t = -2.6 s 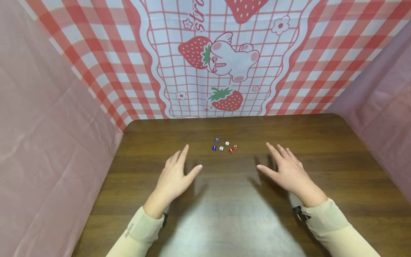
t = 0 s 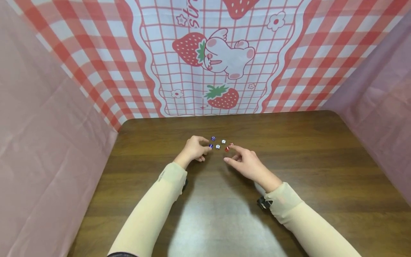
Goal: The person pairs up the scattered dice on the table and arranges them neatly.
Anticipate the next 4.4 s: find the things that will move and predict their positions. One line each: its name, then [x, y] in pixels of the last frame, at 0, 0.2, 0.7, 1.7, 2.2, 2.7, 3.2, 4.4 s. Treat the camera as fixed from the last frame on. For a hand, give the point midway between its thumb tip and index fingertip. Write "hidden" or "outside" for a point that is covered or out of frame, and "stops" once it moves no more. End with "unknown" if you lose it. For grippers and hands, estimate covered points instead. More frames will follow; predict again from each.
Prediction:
blue die: [211, 146] [211, 146] [211, 146] [211, 152] [211, 159] [213, 166] stops
left hand: [215, 145] [215, 146] [216, 146] [216, 153] [216, 161] [217, 168] stops
right hand: [230, 152] [229, 153] [228, 153] [221, 155] [220, 158] [220, 164] [218, 168] [215, 170]

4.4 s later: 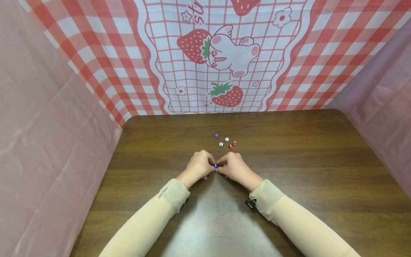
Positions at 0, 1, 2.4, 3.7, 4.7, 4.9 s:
blue die: [216, 136] [216, 136] hidden [216, 139] [214, 144] [215, 146]
right hand: [219, 167] [217, 167] [218, 134] [218, 139] [217, 145] [217, 147]

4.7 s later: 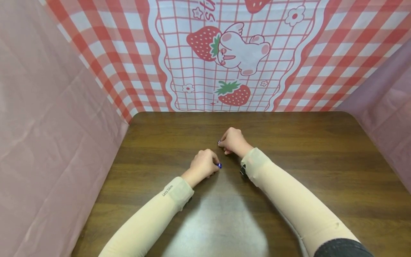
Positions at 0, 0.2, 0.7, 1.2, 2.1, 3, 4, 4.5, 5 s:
blue die: [220, 143] [220, 145] [222, 152] [224, 161] [225, 170] stops
left hand: [223, 167] [223, 167] [223, 167] [223, 167] [226, 171] [226, 172] [227, 172] [227, 172] [228, 152]
right hand: [223, 144] [223, 146] [224, 152] [227, 162] [229, 171] stops

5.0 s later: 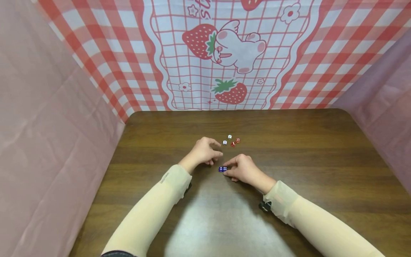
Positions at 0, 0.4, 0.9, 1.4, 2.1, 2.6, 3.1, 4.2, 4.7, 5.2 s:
white die: [225, 143] [225, 143] [225, 143] [225, 144] [223, 147] [222, 153] [220, 160] stops
left hand: [226, 151] [227, 142] [230, 143] [230, 145] [228, 148] [227, 155] [224, 162] stops
right hand: [226, 170] [226, 171] [226, 171] [226, 171] [226, 170] [226, 171] [226, 170] [226, 170] [226, 170] [232, 157]

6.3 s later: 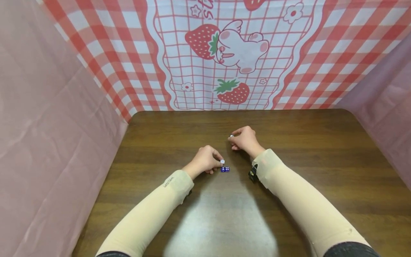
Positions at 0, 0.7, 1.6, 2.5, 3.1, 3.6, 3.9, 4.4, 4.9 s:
white die: [231, 136] [228, 141] [227, 153] [226, 156] [227, 160] stops
right hand: [233, 137] [230, 142] [229, 153] [229, 157] [229, 162] stops

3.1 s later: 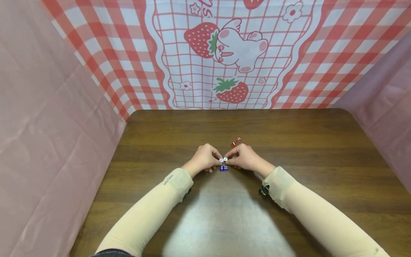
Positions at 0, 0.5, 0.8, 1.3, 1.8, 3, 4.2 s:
left hand: [227, 162] [227, 162] [227, 163] [227, 163] [224, 159] [237, 145] [234, 147]

